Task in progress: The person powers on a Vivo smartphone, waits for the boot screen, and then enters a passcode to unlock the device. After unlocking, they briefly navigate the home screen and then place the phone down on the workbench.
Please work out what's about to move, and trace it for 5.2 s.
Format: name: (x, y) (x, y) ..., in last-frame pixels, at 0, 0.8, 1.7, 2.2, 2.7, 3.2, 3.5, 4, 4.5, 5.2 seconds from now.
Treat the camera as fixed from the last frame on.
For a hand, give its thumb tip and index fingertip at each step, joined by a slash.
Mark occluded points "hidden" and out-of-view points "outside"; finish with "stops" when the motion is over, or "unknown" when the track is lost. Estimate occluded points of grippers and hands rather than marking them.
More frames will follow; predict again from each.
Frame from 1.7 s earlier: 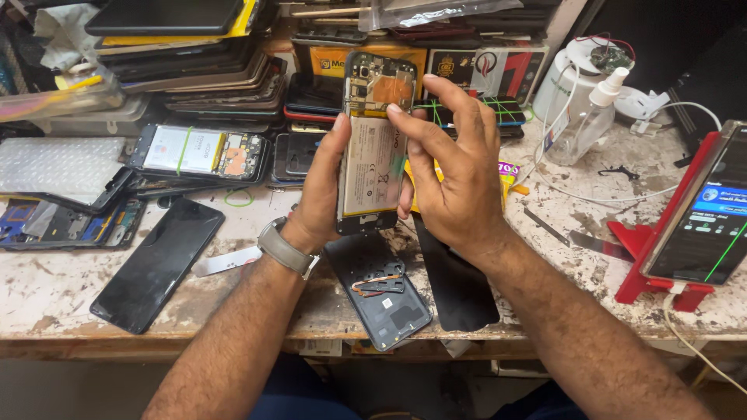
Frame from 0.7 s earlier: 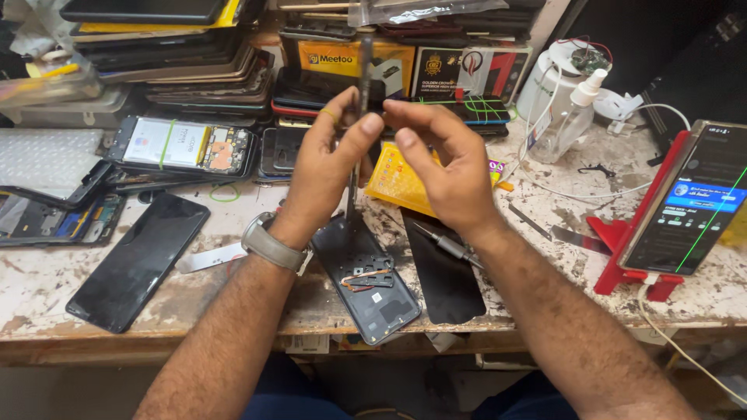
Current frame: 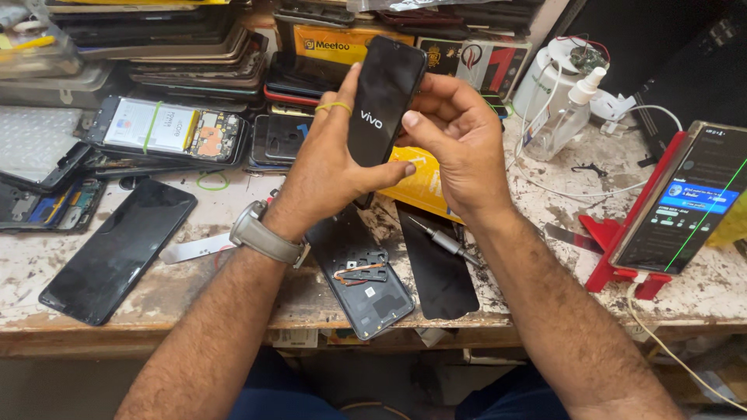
Vivo smartphone: (378, 119) (372, 118) (378, 117) (352, 102) (356, 105) (347, 99) (350, 103) (327, 84) stops
left hand: (407, 173)/(350, 62) (405, 159)/(340, 64) (328, 85)/(393, 99) (296, 75)/(365, 78) (302, 80)/(373, 81) (291, 75)/(363, 73) (295, 80)/(355, 77) (269, 66)/(351, 63) (267, 71)/(352, 67) (264, 71)/(348, 63)
right hand: (412, 114)/(412, 84) (399, 125)/(402, 72) (415, 110)/(417, 63) (379, 166)/(369, 145) (362, 176)/(360, 129) (367, 170)/(374, 135) (350, 187)/(356, 141) (397, 145)/(388, 116) (373, 161)/(391, 78) (370, 162)/(397, 72)

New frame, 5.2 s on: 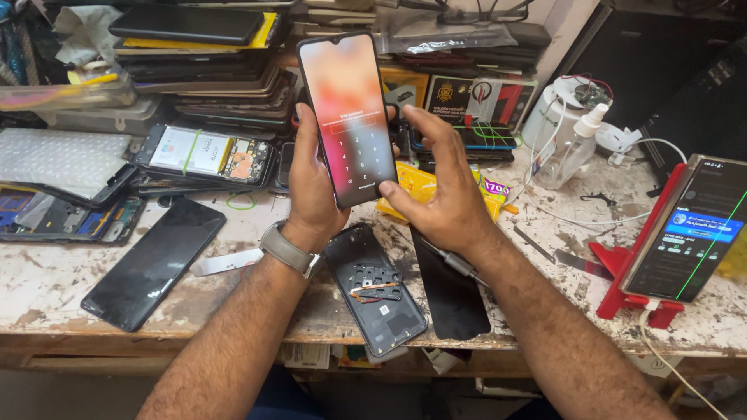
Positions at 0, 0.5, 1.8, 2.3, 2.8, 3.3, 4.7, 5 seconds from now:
Vivo smartphone: (348, 120) (366, 128) (366, 131) (361, 127) (358, 124) (360, 127) (358, 126) (368, 132)
left hand: (295, 107)/(369, 99) (318, 121)/(381, 114) (317, 123)/(370, 116) (313, 119)/(367, 113) (309, 114)/(371, 117) (313, 117)/(375, 113) (309, 116)/(386, 109) (318, 121)/(382, 111)
right hand: (387, 187)/(413, 108) (373, 197)/(411, 104) (381, 193)/(406, 109) (392, 192)/(404, 106) (392, 203)/(400, 103) (383, 202)/(401, 105) (380, 190)/(406, 113) (362, 212)/(364, 156)

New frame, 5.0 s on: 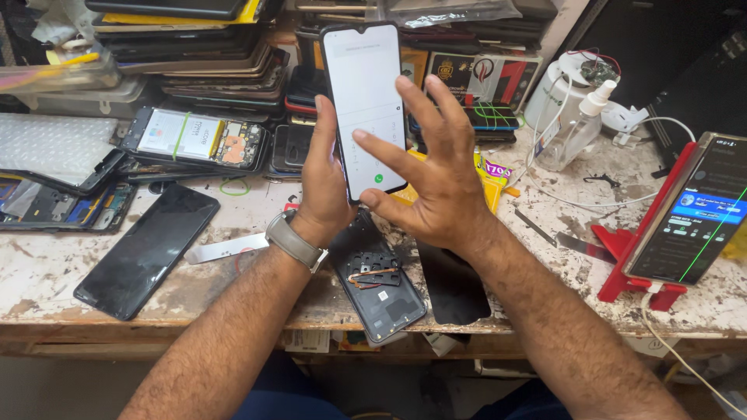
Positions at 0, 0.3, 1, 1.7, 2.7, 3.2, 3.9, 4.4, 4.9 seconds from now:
Vivo smartphone: (365, 112) (360, 109) (360, 108) (352, 103) (340, 100) (335, 97) (351, 108) (341, 103) (338, 108)
left hand: (313, 100)/(380, 89) (309, 98)/(378, 84) (308, 100)/(371, 88) (299, 94)/(378, 84) (281, 91)/(362, 74) (278, 89)/(359, 71) (297, 91)/(375, 84) (286, 90)/(352, 75) (346, 100)/(340, 75)
right hand: (360, 196)/(361, 137) (370, 183)/(376, 132) (361, 198)/(367, 143) (363, 202)/(374, 165) (398, 158)/(418, 100) (378, 173)/(409, 88) (411, 134)/(411, 98) (402, 147)/(383, 140) (374, 180)/(371, 148)

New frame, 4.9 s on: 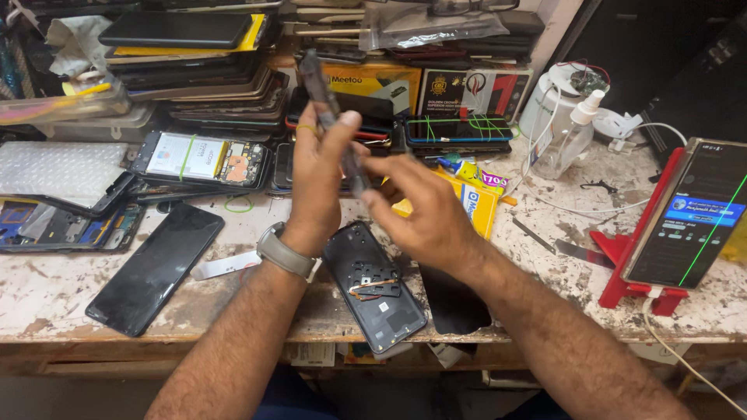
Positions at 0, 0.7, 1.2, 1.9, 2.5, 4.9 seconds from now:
Vivo smartphone: (335, 126) (381, 168) (383, 171) (390, 141) (405, 115) (327, 228)
left hand: (342, 119)/(337, 95) (361, 154)/(414, 172) (374, 160)/(419, 182) (376, 128)/(382, 107) (387, 114)/(391, 98) unknown
right hand: (371, 194)/(367, 163) (408, 153)/(412, 143) (417, 156)/(423, 149) (393, 177)/(403, 123) (424, 141)/(400, 121) (341, 273)/(326, 202)

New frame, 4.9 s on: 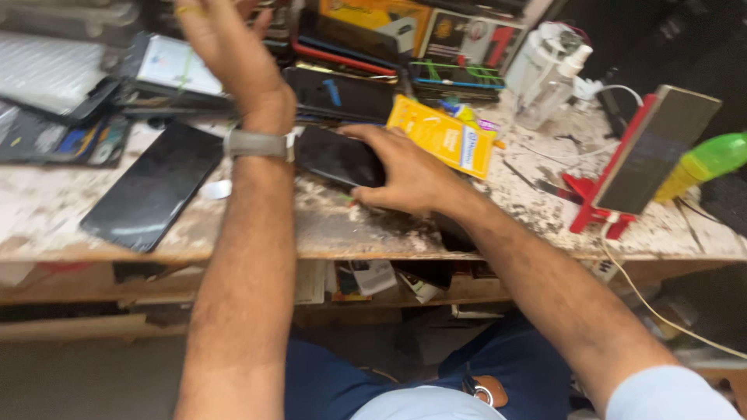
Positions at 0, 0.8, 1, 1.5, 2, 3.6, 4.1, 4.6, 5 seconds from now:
Vivo smartphone: (338, 159) (331, 143) (325, 140) stops
yellow Meetoo box: (442, 136) (442, 136) (442, 136) (434, 139) (468, 83) hidden hidden hidden hidden
thin dark metal strip: (519, 175) (519, 175) (519, 175) (519, 175) (519, 175) (519, 175) (519, 175) (519, 175) (497, 177)
right hand: (357, 199)/(344, 130) (341, 182)/(333, 140) (371, 151)/(367, 117) (436, 174)/(436, 112) (488, 76)/(493, 60) (726, 274)/outside (596, 332)/(594, 324) (536, 208)/(537, 191) (511, 204)/(510, 180)

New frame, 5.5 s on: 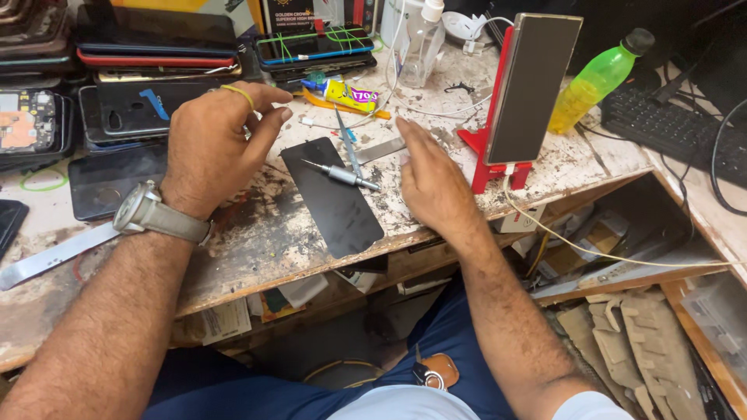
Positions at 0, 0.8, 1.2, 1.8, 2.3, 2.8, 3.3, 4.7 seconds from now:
short flat metal pry blade: (381, 149) (317, 164) stops
left hand: (287, 113)/(286, 99) (257, 86)/(255, 75) (248, 85)/(246, 70) (255, 85)/(250, 78) (272, 104)/(246, 127) (278, 112)/(256, 128) (279, 119)/(259, 135) outside/(151, 86)
right hand: (402, 160)/(396, 120) (335, 214)/(339, 170) (338, 206)/(343, 170) (343, 200)/(346, 165) (345, 197)/(348, 160) (345, 188)/(347, 151) (347, 190)/(350, 155) (349, 190)/(354, 152)

